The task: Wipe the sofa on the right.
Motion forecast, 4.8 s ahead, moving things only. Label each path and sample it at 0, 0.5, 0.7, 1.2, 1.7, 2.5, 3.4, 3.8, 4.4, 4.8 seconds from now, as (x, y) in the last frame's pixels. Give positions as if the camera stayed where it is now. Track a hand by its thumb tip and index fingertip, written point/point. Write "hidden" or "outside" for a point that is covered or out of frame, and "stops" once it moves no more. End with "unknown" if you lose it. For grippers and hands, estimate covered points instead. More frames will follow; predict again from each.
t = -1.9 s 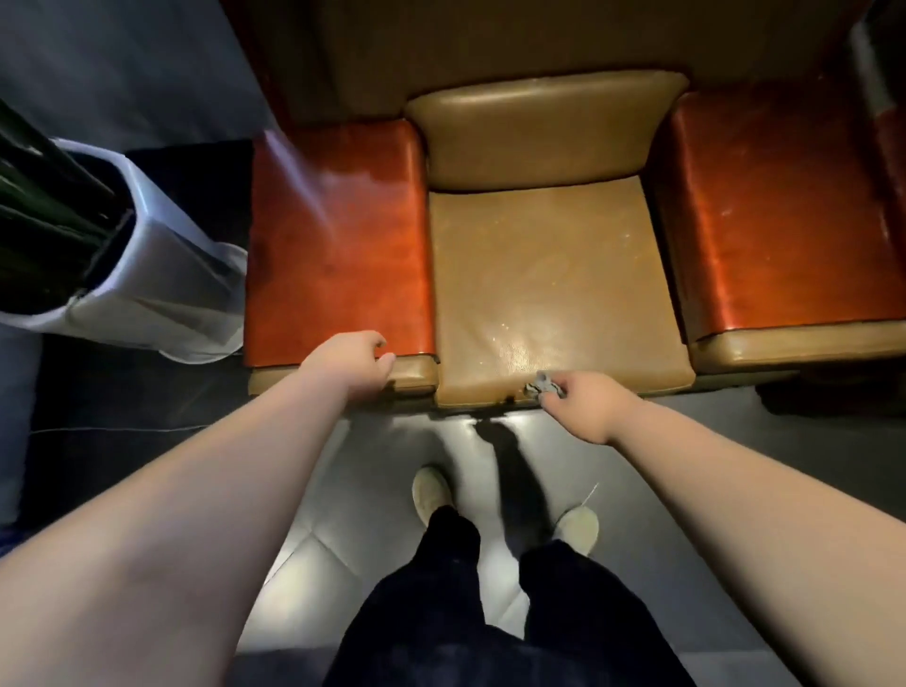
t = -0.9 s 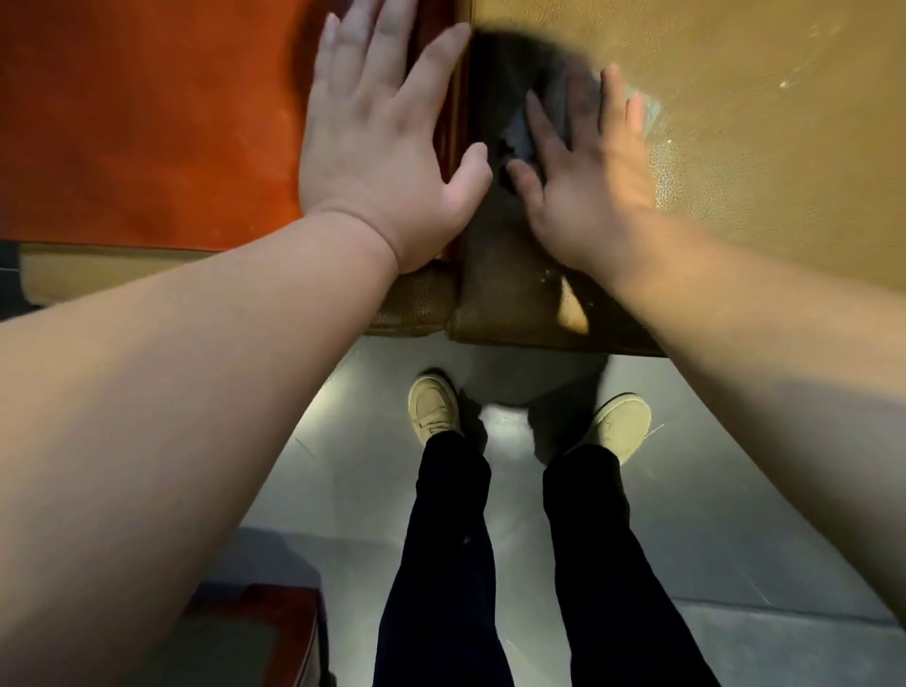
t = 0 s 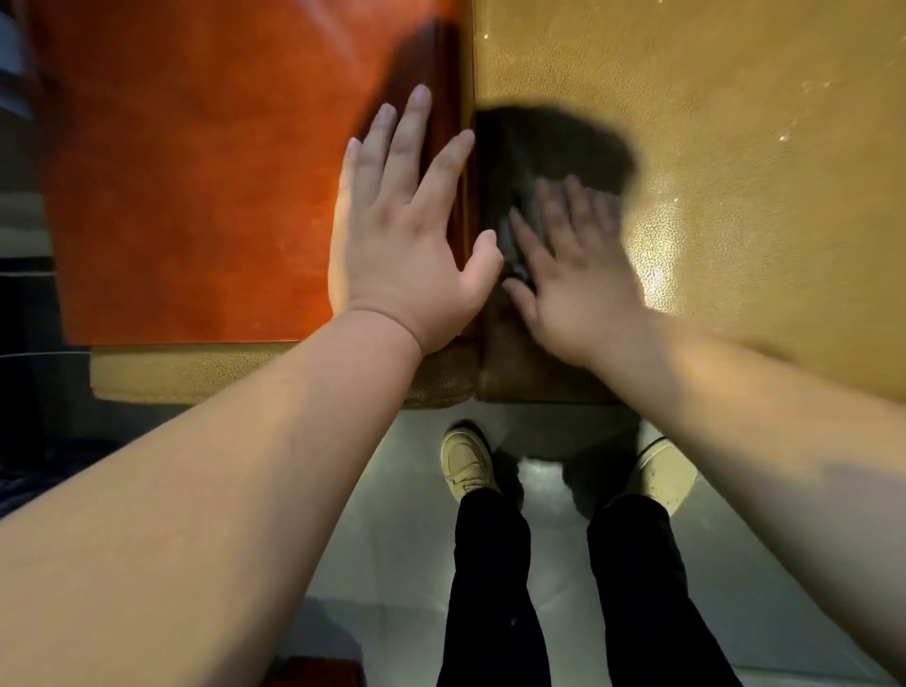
small gray cleaning cloth: (561, 229) (551, 314) (584, 243) (615, 144) (603, 91) (518, 108) (527, 65) (533, 72) outside outside
left hand: (485, 226)/(457, 127) (483, 221)/(460, 127) (484, 224)/(461, 129) (476, 230)/(459, 131) (479, 232)/(451, 126) outside outside outside outside outside
right hand: (505, 280)/(518, 207) (514, 371)/(515, 298) (566, 289)/(564, 220) (577, 192)/(590, 125) (552, 146)/(574, 74) (519, 141)/(493, 86) (527, 105)/(498, 56) (516, 122)/(495, 76) outside outside

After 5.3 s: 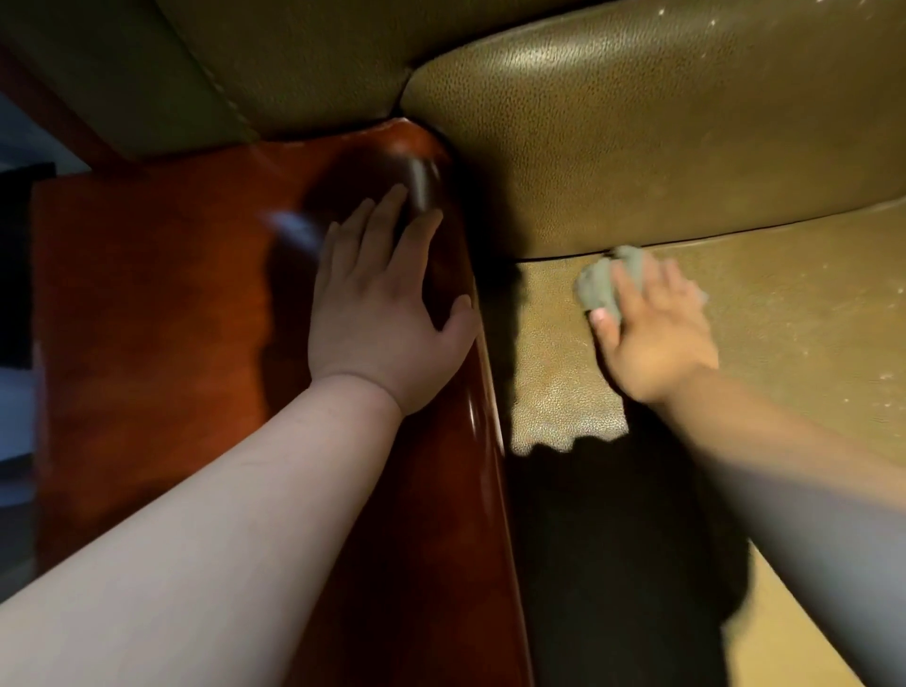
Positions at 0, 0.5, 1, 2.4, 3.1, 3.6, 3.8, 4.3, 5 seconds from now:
small gray cleaning cloth: (630, 286) (695, 311) (672, 351) (741, 497) (893, 514) outside outside outside outside
left hand: (461, 292)/(430, 209) (462, 293)/(431, 209) (463, 294)/(432, 212) (566, 460)/(534, 396) (671, 500)/(645, 434) (727, 536)/(688, 460) (728, 531)/(696, 457) (788, 507)/(753, 427) (737, 406)/(705, 343)
right hand: (597, 309)/(620, 262) (656, 328)/(692, 292) (618, 384)/(657, 330) (682, 530)/(713, 459) (867, 550)/(879, 479) outside (885, 662)/outside (904, 598)/outside (886, 440)/outside

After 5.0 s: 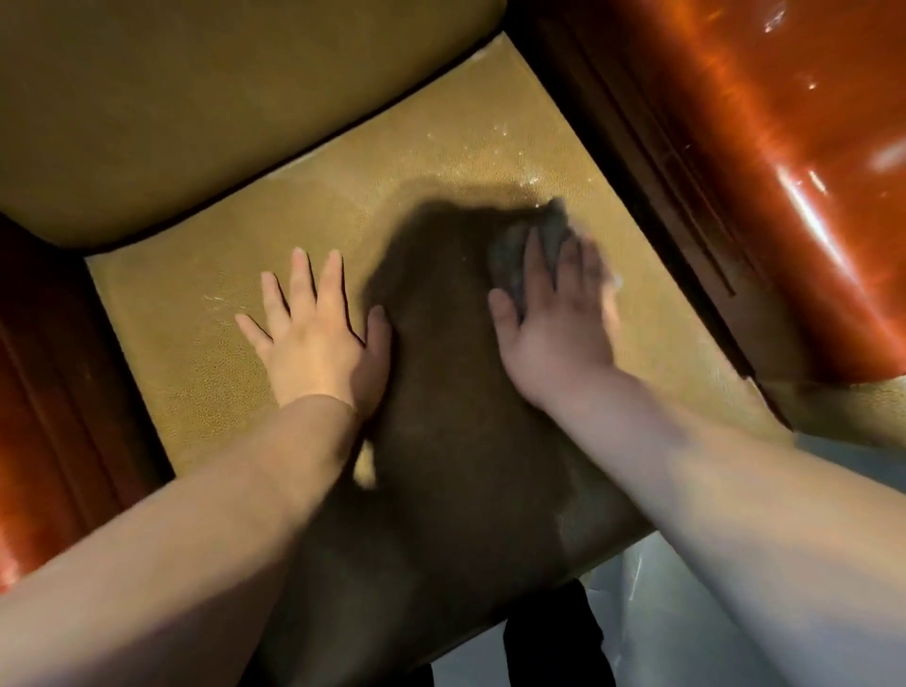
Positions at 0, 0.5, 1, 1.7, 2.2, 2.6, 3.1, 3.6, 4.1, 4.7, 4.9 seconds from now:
small gray cleaning cloth: (544, 258) (472, 247) (432, 272) (490, 117) (419, 124) (468, 85) (371, 212) (306, 266) (252, 223) (300, 182) (191, 295)
left hand: (372, 304)/(325, 253) (373, 316)/(328, 262) (377, 308)/(329, 254) (348, 305)/(318, 265) (348, 249)/(310, 217) (349, 252)/(313, 218) (348, 252)/(314, 219) (256, 339)/(207, 294) (227, 365)/(168, 336) (232, 365)/(172, 336) (227, 366)/(181, 340)
right hand: (493, 284)/(534, 232) (435, 295)/(455, 234) (422, 318)/(422, 250) (440, 151)/(480, 106) (383, 167)/(414, 118) (417, 124)/(461, 72) (356, 252)/(363, 205) (304, 313)/(290, 248) (247, 257)/(248, 195) (259, 214)/(301, 164) (185, 330)/(182, 289)

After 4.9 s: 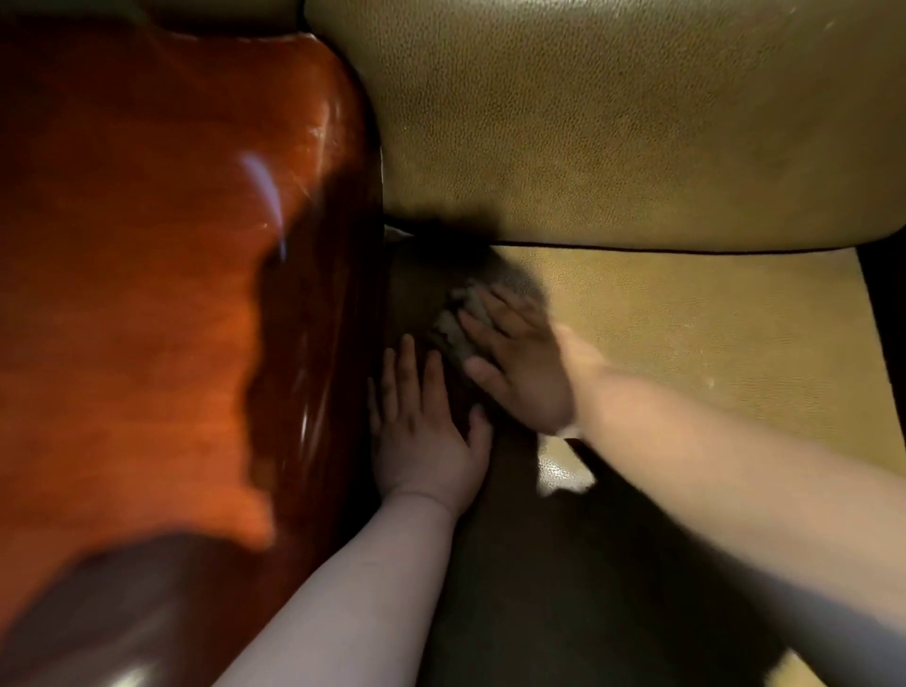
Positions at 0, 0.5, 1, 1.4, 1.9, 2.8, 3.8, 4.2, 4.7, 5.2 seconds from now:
small gray cleaning cloth: (478, 323) (523, 325) (468, 273) (429, 267) (327, 122) (248, 65) (197, 73) (181, 69) (205, 88) hidden
left hand: (474, 404)/(428, 344) (482, 377)/(472, 336) (280, 241)/(268, 157) (279, 242)/(262, 159) (270, 243)/(222, 159) (275, 240)/(217, 156) (84, 229)/(36, 146) (98, 239)/(46, 155) (92, 230)/(42, 154) unknown
right hand: (466, 355)/(463, 307) (523, 344)/(522, 288) (442, 287)/(444, 254) (411, 274)/(408, 225) (301, 131)/(348, 94) (144, 77)/(248, 47) (165, 119)/(207, 44) (152, 98)/(194, 39) (205, 108)/(213, 111) unknown

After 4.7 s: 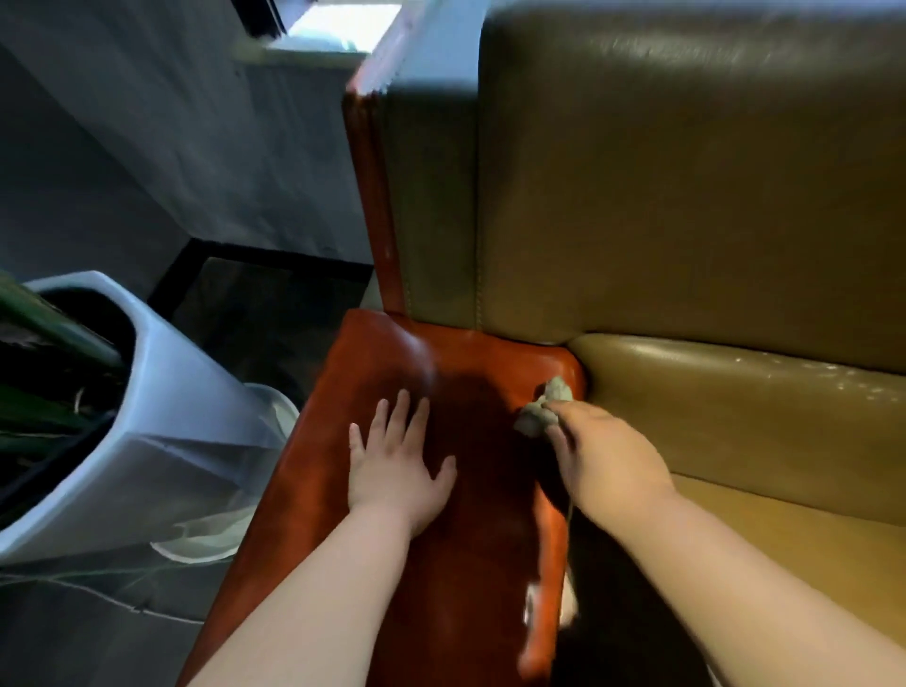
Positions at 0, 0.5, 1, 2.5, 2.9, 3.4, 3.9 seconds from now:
small gray cleaning cloth: (545, 408) (647, 444) outside outside outside outside outside
left hand: (449, 448)/(421, 396) (459, 537)/(453, 506) outside/(407, 11) (473, 38)/(453, 29) (473, 20)/(450, 33) outside outside
right hand: (550, 423)/(540, 413) (680, 450)/(666, 459) outside/(703, 12) outside outside outside outside

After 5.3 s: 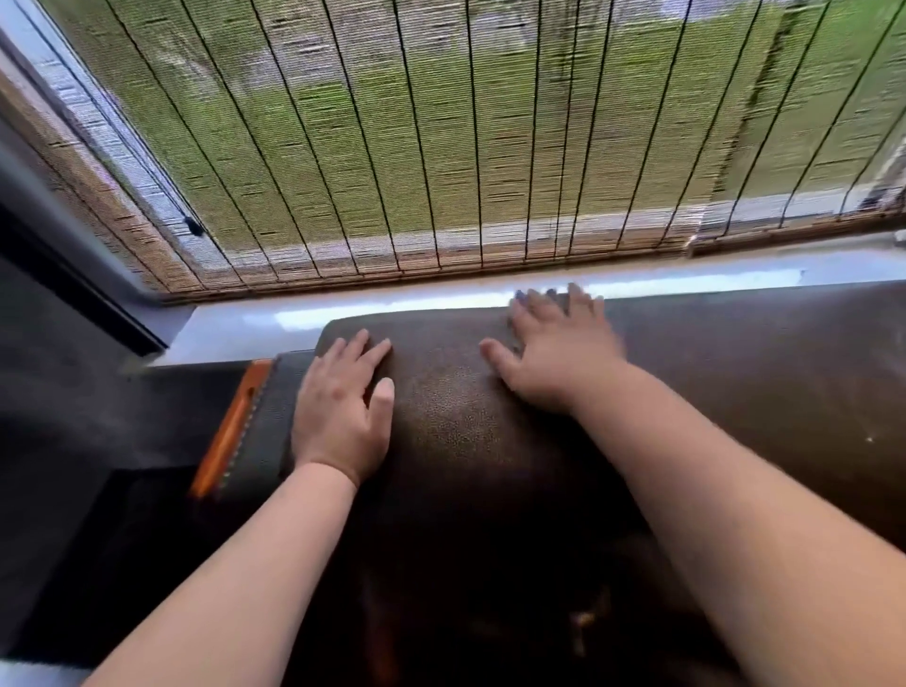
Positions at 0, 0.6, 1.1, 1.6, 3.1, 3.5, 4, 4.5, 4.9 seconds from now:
small gray cleaning cloth: (552, 312) (494, 428) (574, 430) (737, 389) (792, 402) (789, 396) (792, 393) outside outside
left hand: (384, 380)/(385, 343) (392, 385)/(383, 346) (472, 379)/(464, 345) (577, 389)/(554, 341) (582, 385)/(549, 333) (583, 383)/(551, 335) (585, 381)/(553, 336) (727, 370)/(673, 343) (805, 386)/(755, 332)
right hand: (482, 340)/(510, 296) (427, 496)/(425, 419) (531, 509)/(512, 439) (667, 426)/(652, 365) (720, 416)/(715, 351) (722, 411)/(710, 348) (724, 411)/(711, 346) (881, 383)/(871, 328) outside

